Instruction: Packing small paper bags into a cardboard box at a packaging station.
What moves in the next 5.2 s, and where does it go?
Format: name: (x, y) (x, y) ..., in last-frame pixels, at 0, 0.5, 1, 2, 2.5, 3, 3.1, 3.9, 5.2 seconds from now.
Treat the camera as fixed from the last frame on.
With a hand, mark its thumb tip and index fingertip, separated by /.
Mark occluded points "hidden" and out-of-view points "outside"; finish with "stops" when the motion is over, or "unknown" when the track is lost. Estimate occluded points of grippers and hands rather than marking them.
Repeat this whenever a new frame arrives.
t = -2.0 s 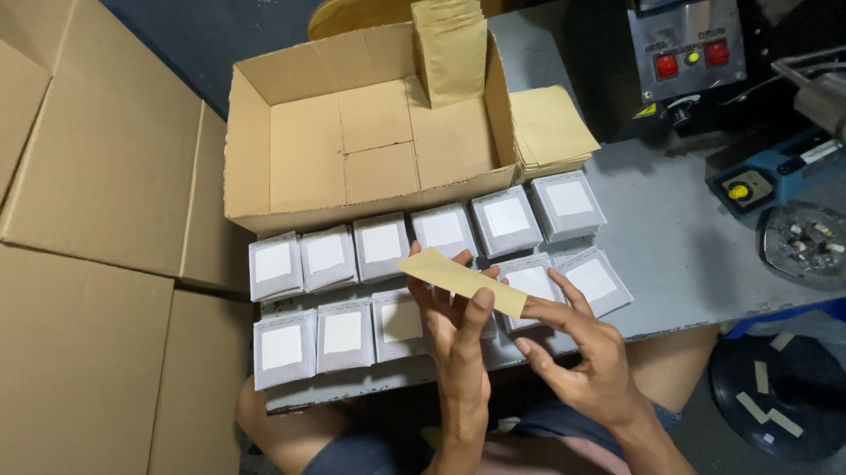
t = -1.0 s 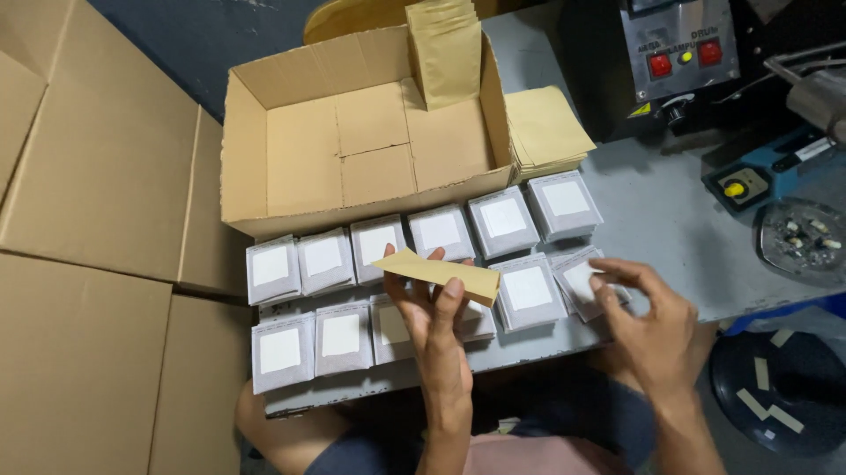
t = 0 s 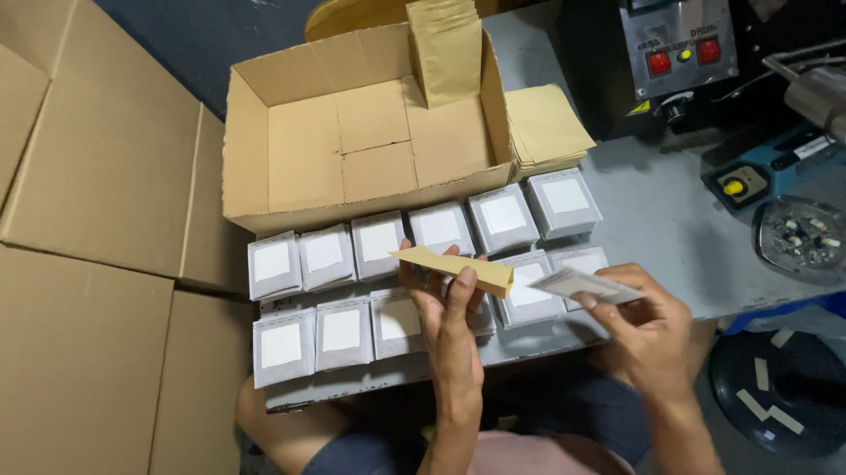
brown paper bag: (452, 269) (454, 269) (463, 274) (487, 283) (542, 261) (557, 266) (558, 265) (497, 268) (445, 70)
white filter sachet: (584, 286) (539, 299) (534, 300) hidden hidden hidden hidden hidden hidden
left hand: (464, 274)/(404, 243) (466, 276)/(403, 245) (480, 282)/(411, 252) (508, 287)/(438, 254) (489, 288)/(488, 289) (501, 292)/(525, 289) (500, 300)/(520, 286) (449, 238)/(455, 232) (418, 86)/(416, 66)
right hand: (586, 305)/(589, 287) (542, 309)/(551, 297) (531, 304)/(532, 292) (529, 314)/(541, 266) (575, 272)/(643, 226) (579, 254)/(553, 242) (577, 247)/(550, 238) (525, 303)/(499, 316) (468, 61)/(473, 32)

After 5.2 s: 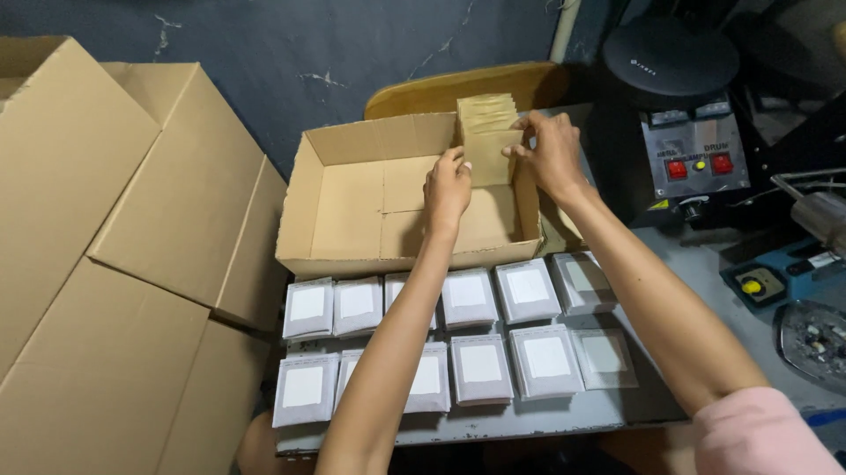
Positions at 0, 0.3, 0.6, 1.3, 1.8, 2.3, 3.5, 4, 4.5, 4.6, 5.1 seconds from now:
brown paper bag: (581, 220) (581, 220) (581, 220) (581, 220) (581, 220) (576, 234) (552, 346) (529, 362) (523, 363) (519, 365) (514, 376)
left hand: (465, 166)/(464, 150) (466, 165)/(463, 148) (467, 166)/(459, 143) (487, 176)/(475, 148) (508, 244)/(494, 210) (511, 270)/(500, 244) (492, 338)/(489, 343) (476, 355)/(477, 366) (479, 368)/(477, 366) (476, 370)/(477, 367) (477, 377)/(477, 372)
right hand: (511, 152)/(517, 130) (508, 151)/(520, 129) (508, 151)/(521, 124) (562, 226)/(590, 186) (557, 235)/(601, 186) (557, 238)/(594, 189) (577, 361)/(583, 345) (571, 384)/(597, 369) (570, 386)/(569, 373) (568, 384)/(570, 375) (566, 397)/(562, 371)

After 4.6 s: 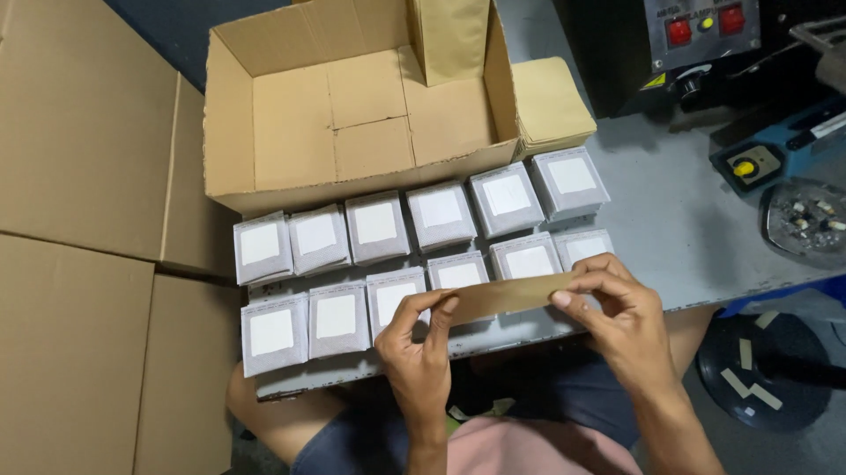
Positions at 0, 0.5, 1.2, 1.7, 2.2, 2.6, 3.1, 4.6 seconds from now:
brown paper bag: (505, 297) (502, 310) (534, 310) (519, 324) (474, 304) (452, 288) (458, 288) (480, 279)
white filter sachet: (586, 251) (586, 251) (586, 251) (586, 251) (586, 251) (586, 251) (587, 259) (574, 298)
left hand: (453, 299)/(454, 295) (454, 307)/(455, 301) (477, 324)/(472, 305) (456, 303)/(461, 304) (483, 309)/(420, 248) (462, 284)/(401, 238) (465, 284)/(407, 241) (466, 270)/(418, 239)
right hand: (556, 300)/(558, 290) (555, 314)/(549, 287) (612, 288)/(574, 302) (595, 305)/(582, 337) (499, 370)/(486, 305) (568, 311)/(560, 299) (576, 283)/(625, 254) (579, 308)/(586, 295)

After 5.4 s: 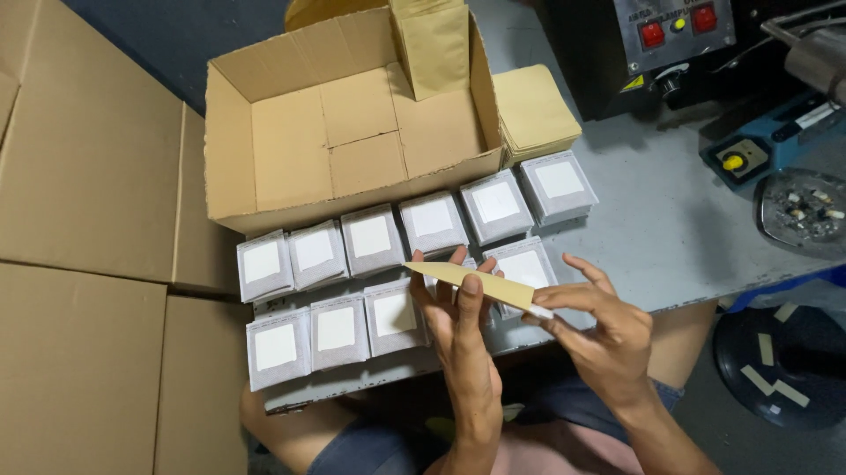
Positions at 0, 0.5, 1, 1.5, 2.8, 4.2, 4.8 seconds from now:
brown paper bag: (472, 284) (469, 284) (474, 286) (482, 289) (532, 305) (428, 45) (428, 52)
left hand: (468, 280)/(420, 251) (464, 280)/(421, 255) (465, 283)/(427, 256) (479, 287)/(434, 259) (495, 284)/(488, 270) (383, 41)/(381, 26) (392, 61)/(383, 31)
right hand: (537, 315)/(544, 299) (531, 326)/(529, 295) (510, 321)/(519, 296) (537, 310)/(524, 297) (537, 286)/(527, 269) (456, 32)/(466, 15) (457, 35)/(463, 29)

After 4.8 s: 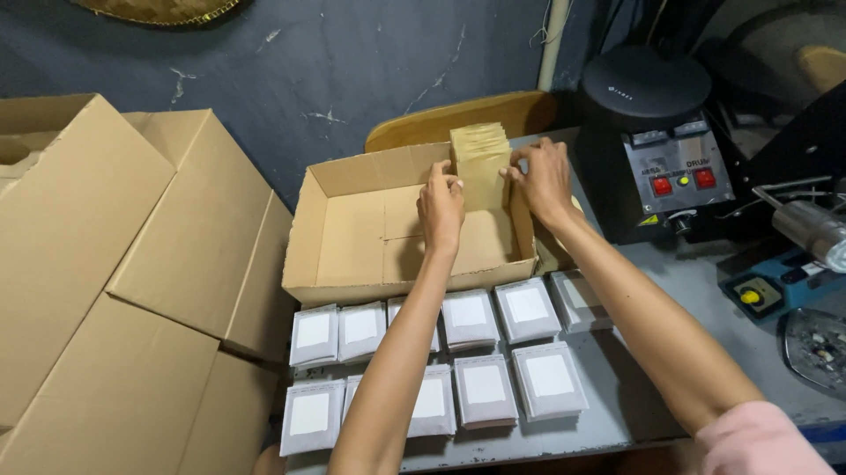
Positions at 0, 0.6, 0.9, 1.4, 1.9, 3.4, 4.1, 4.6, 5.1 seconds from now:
brown paper bag: (565, 233) (565, 233) (565, 233) (561, 236) (596, 287) (493, 379) (486, 367) (517, 395) (528, 374)
left hand: (454, 186)/(451, 164) (458, 187)/(444, 159) (463, 189)/(444, 163) (465, 260)/(439, 226) (527, 354)/(496, 308) (457, 344)/(459, 346) (453, 351)/(454, 355) (467, 365)/(476, 368) (482, 380)/(469, 350)
right hand: (507, 172)/(512, 169) (530, 167)/(537, 156) (561, 229)/(587, 199) (561, 257)/(585, 218) (576, 275)/(596, 252) (556, 346)/(559, 355) (547, 384)/(527, 355) (567, 392)/(537, 383) (596, 371)/(562, 361)

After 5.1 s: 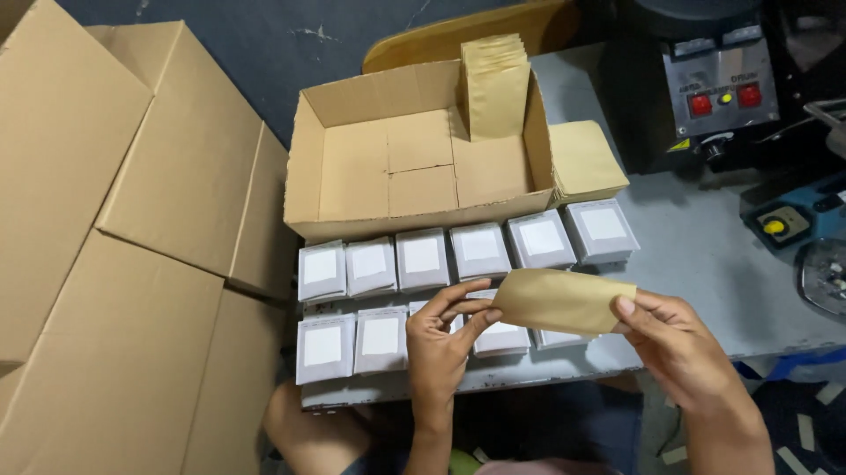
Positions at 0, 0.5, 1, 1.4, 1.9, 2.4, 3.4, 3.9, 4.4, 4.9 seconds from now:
brown paper bag: (564, 302) (505, 284) (499, 260) (481, 260) (470, 260) (476, 251) (498, 257) (489, 255) (493, 267) (534, 279)
white filter sachet: (603, 227) (603, 227) (603, 227) (599, 222) (610, 222) (587, 273) (566, 282) (551, 279) hidden hidden
left hand: (501, 311)/(486, 282) (507, 290)/(448, 238) (499, 256)/(445, 223) (475, 251)/(431, 226) (463, 252)/(422, 228) (460, 241)/(425, 222) (486, 247)/(453, 229) (478, 247)/(447, 233) (484, 259)/(447, 241) (502, 277)/(503, 256)
right hand: (619, 301)/(581, 292) (532, 343)/(525, 301) (568, 306)/(566, 278) (618, 224)/(633, 215) (610, 238)/(641, 225) (592, 278)/(610, 269) (563, 280)/(574, 274) (557, 279)/(570, 251) (530, 303)/(553, 251) (553, 299)/(557, 275)

